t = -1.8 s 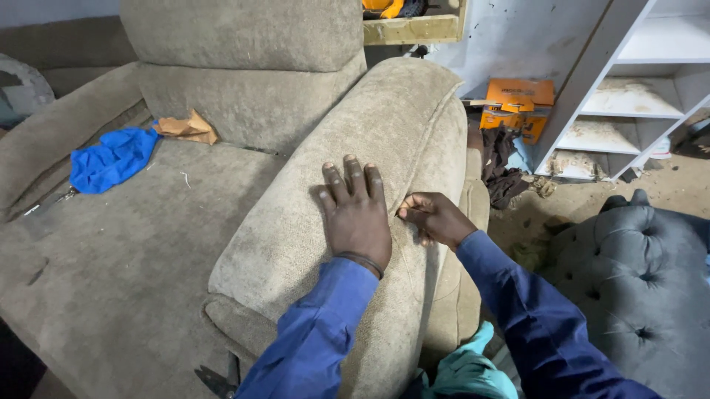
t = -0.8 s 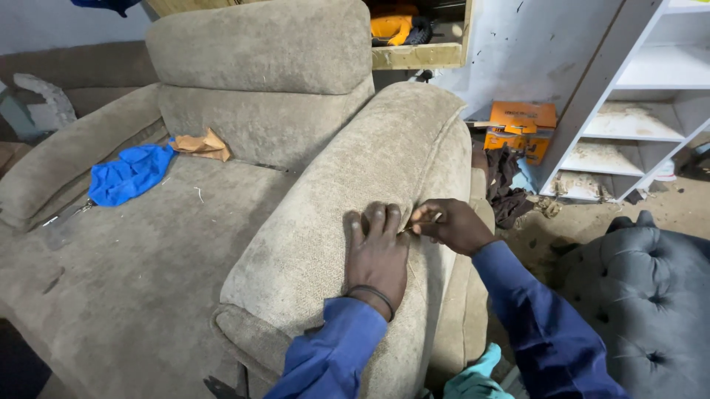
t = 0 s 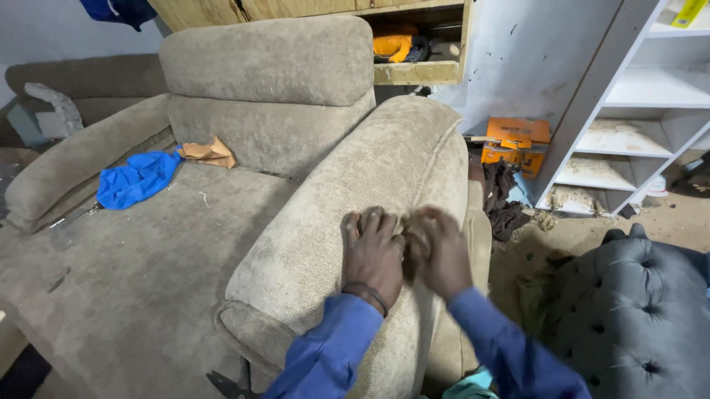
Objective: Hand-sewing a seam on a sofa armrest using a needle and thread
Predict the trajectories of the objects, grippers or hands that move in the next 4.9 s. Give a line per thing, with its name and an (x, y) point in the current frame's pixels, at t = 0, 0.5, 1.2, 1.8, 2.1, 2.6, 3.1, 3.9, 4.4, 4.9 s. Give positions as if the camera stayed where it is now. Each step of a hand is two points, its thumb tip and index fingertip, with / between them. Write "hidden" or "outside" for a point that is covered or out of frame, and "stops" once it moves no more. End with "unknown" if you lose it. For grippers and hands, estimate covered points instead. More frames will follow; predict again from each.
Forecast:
curved needle with thread: (407, 233) (402, 245) (485, 205) (502, 225) (505, 223) (470, 225) (419, 226) (403, 244) (410, 222) (420, 228)
left hand: (402, 247)/(398, 246) (400, 248)/(393, 238) (433, 293)/(425, 288) (424, 295)/(414, 304) (423, 302)/(416, 310) (414, 303)/(413, 314) (418, 303)/(414, 308) (422, 303)/(414, 308) (416, 306)/(409, 316) (412, 306)/(405, 316)
right hand: (414, 240)/(415, 220) (410, 260)/(406, 253) (495, 206)/(491, 209) (510, 221)/(507, 236) (516, 221)/(506, 227) (480, 225)/(479, 228) (422, 223)/(421, 229) (411, 242)/(411, 243) (419, 219)/(419, 226) (433, 221)/(430, 228)

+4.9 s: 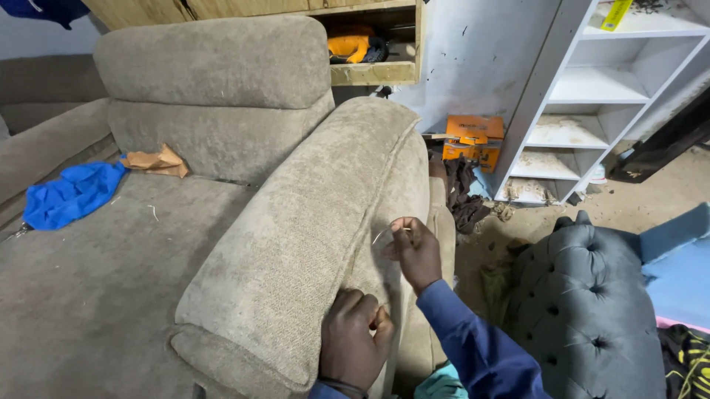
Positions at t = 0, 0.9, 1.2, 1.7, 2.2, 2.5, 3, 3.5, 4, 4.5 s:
curved needle with thread: (383, 232) (373, 232) (373, 233) (372, 236) (366, 240) (373, 234) (370, 233) (355, 255) (517, 191) (374, 240)
left hand: (377, 314)/(370, 325) (380, 315)/(372, 324) (382, 314)/(373, 326) (381, 314)/(373, 322) (406, 331)/(394, 293) (346, 272)/(359, 248) (361, 250)/(362, 247) (357, 259)/(353, 271) (396, 316)/(373, 316) (372, 316)/(359, 327)
right hand: (395, 224)/(393, 231) (378, 226)/(378, 233) (376, 235)/(376, 245) (379, 238)/(386, 236) (378, 242)/(371, 239) (381, 229)/(390, 234) (376, 242)/(380, 218) (362, 277)/(351, 274) (529, 182)/(524, 191) (388, 237)/(384, 242)

